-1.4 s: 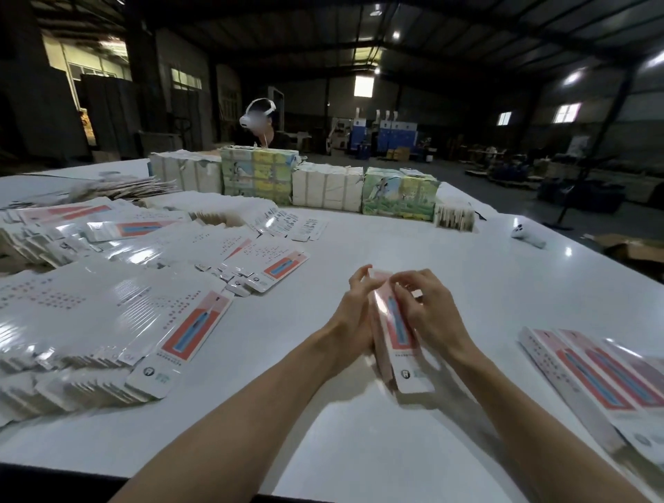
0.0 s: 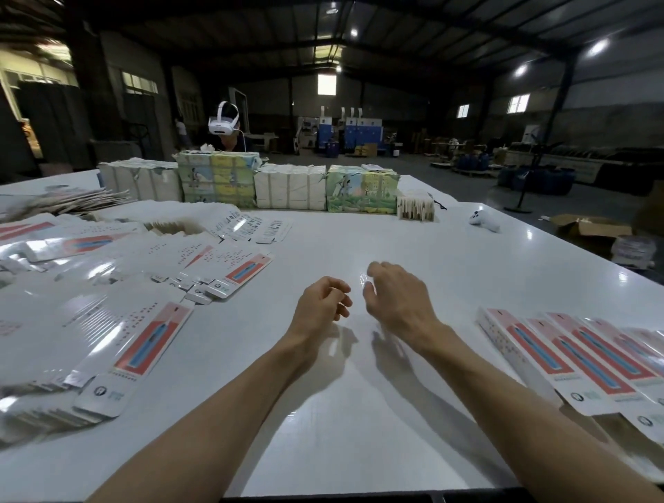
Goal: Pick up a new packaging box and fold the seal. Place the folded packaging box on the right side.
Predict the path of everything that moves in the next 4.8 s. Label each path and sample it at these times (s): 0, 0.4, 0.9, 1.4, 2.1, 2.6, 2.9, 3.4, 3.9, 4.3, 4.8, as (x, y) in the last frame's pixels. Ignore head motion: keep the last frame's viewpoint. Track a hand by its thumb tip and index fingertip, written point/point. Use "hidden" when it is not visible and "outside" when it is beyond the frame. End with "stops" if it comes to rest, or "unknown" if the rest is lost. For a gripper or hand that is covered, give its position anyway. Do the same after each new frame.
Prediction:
white and red toothbrush box: (135, 351) (135, 351) (127, 349) (245, 304) (341, 331) (340, 332) (340, 327) (332, 319) (339, 317) (346, 317) (336, 326)
left hand: (337, 297)/(349, 293) (262, 304)/(263, 295) (171, 319)/(118, 285) (271, 265)/(265, 275) (330, 268)/(350, 301) (343, 272)/(366, 299) (353, 271)/(374, 302) (326, 267)/(354, 286) (328, 268)/(351, 289) (337, 259)/(348, 259) (366, 304)/(344, 268)
right hand: (372, 280)/(373, 278) (352, 297)/(343, 284) (353, 298)/(340, 290) (354, 287)/(342, 281) (354, 274)/(355, 274) (362, 263)/(363, 284) (367, 257)/(357, 272) (350, 268)/(353, 261) (349, 268)/(352, 260) (363, 267)/(365, 260) (353, 274)/(350, 276)

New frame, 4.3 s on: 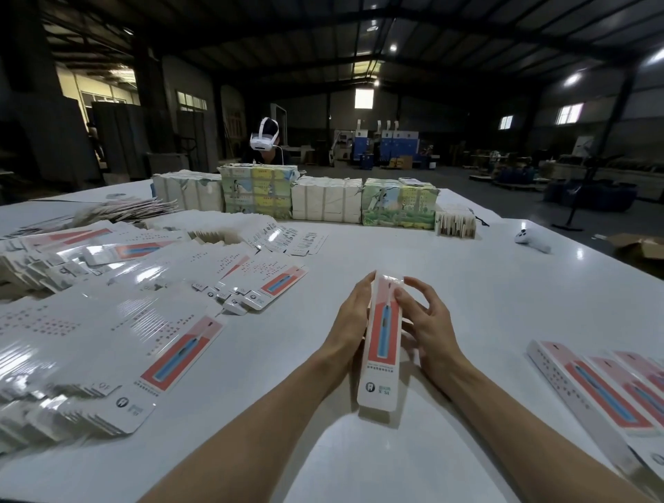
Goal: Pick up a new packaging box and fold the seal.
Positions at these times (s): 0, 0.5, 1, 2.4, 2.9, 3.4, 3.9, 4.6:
white and red toothbrush box: (382, 340) (370, 349) (364, 350) (372, 362) (373, 364) (369, 356) (365, 358) (381, 329)
left hand: (373, 277)/(385, 278) (402, 326)/(380, 287) (401, 326)/(381, 293) (412, 344)/(397, 290) (414, 345)/(400, 296) (406, 329)/(383, 290) (406, 330)/(382, 293) (361, 276)/(385, 301)
right hand: (400, 287)/(402, 280) (389, 294)/(386, 295) (407, 283)/(399, 284) (408, 298)/(401, 297) (411, 305)/(403, 304) (400, 302)/(395, 296) (397, 301)/(393, 298) (358, 335)/(375, 326)

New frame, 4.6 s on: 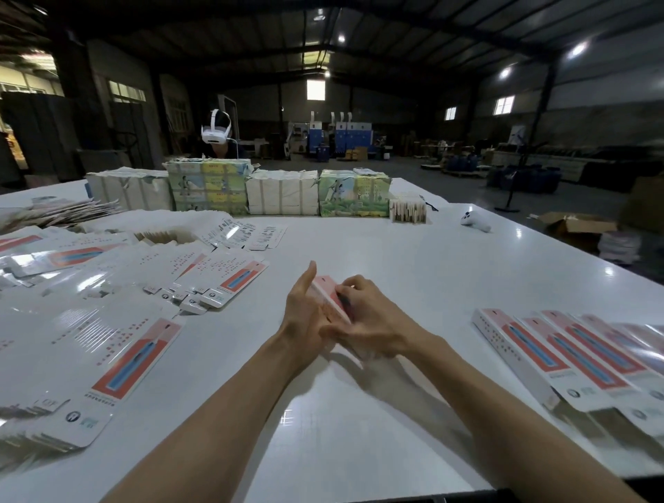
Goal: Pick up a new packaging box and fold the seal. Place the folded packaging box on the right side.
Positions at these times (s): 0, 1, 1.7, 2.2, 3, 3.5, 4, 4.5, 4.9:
white and red toothbrush box: (340, 311) (528, 347) stops
white and red toothbrush box: (122, 371) (122, 371) (122, 371) (118, 361) (346, 323) (341, 325) (338, 332) (336, 327) (332, 326)
left hand: (320, 264)/(345, 286) (355, 299)/(365, 298) (188, 325)/(147, 283) (150, 344)/(118, 315) (336, 264)/(362, 293) (332, 273)/(359, 301) (337, 277)/(362, 310) (344, 268)/(363, 305) (327, 270)/(355, 295)
right hand: (321, 320)/(336, 311) (447, 312)/(452, 291) (353, 304)/(345, 299) (352, 306)/(341, 295) (369, 278)/(367, 259) (356, 281)/(353, 274) (360, 276)/(360, 282) (361, 268)/(353, 276) (347, 281)/(352, 270)

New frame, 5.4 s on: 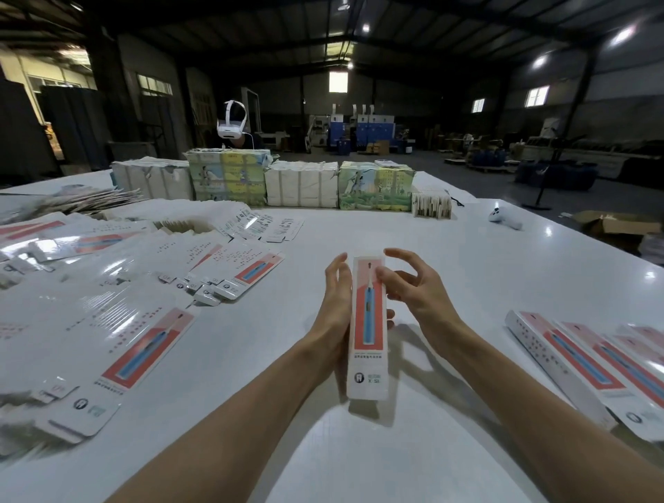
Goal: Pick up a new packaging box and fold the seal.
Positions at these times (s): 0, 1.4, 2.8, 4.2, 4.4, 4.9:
white and red toothbrush box: (368, 326) (364, 342) (358, 338) (557, 363) (589, 370) (597, 374)
left hand: (350, 263)/(355, 257) (401, 326)/(385, 279) (392, 322)/(369, 272) (378, 296)/(394, 297) (380, 300)/(397, 300) (348, 299)/(367, 289)
right hand: (380, 265)/(384, 253) (402, 277)/(396, 274) (385, 281)/(380, 276) (522, 350)/(526, 317) (546, 354)/(556, 330) (384, 288)/(383, 292)

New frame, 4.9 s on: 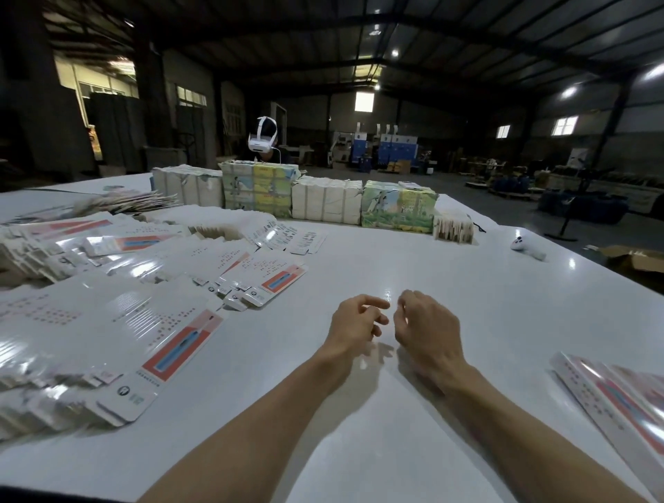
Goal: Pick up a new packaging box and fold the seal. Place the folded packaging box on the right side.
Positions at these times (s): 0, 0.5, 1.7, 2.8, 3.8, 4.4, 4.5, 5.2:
white and red toothbrush box: (272, 281) (283, 277) (395, 336) (385, 353) (387, 339) (384, 352) (387, 355) (383, 360)
left hand: (370, 315)/(389, 308) (291, 272)/(275, 272) (392, 325)/(400, 320) (392, 296)/(414, 337) (371, 284)/(375, 270) (418, 338)/(386, 289) (423, 343)/(391, 292) (422, 346)/(398, 295)
right hand: (406, 307)/(405, 311) (402, 310)/(395, 315) (424, 296)/(417, 291) (409, 288)/(401, 308) (396, 286)/(398, 271) (409, 285)/(400, 293) (421, 285)/(414, 283) (415, 290)/(407, 292)

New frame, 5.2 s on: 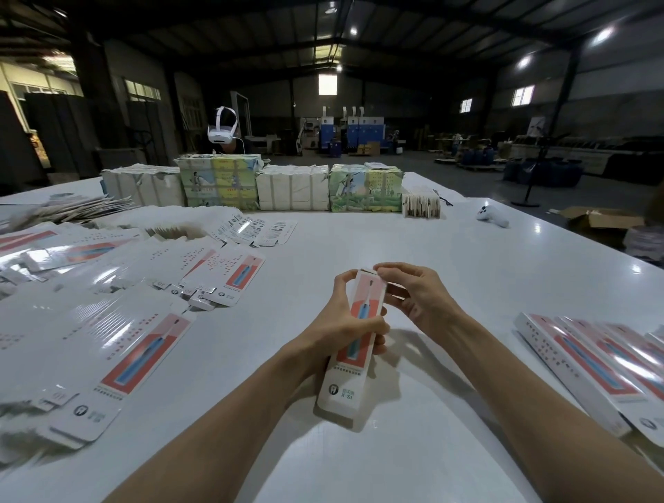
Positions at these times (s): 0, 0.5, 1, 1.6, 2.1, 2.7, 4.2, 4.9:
white and red toothbrush box: (353, 342) (355, 340) (345, 330) (359, 308) (534, 359) (620, 369) stops
white and red toothbrush box: (132, 363) (132, 363) (132, 363) (132, 363) (132, 363) (132, 363) (117, 357) (319, 333)
left hand: (391, 323)/(366, 276) (388, 324)/(367, 269) (385, 310)/(356, 260) (330, 259)/(346, 270) (365, 310)/(382, 309) (361, 317)/(378, 316) (164, 325)/(108, 279) (336, 272)/(342, 294)
right hand: (381, 269)/(374, 272) (383, 271)/(372, 271) (373, 265)/(370, 269) (346, 310)/(354, 280) (506, 349)/(514, 322) (422, 290)/(424, 293) (377, 302)/(367, 299) (381, 287)/(371, 281)

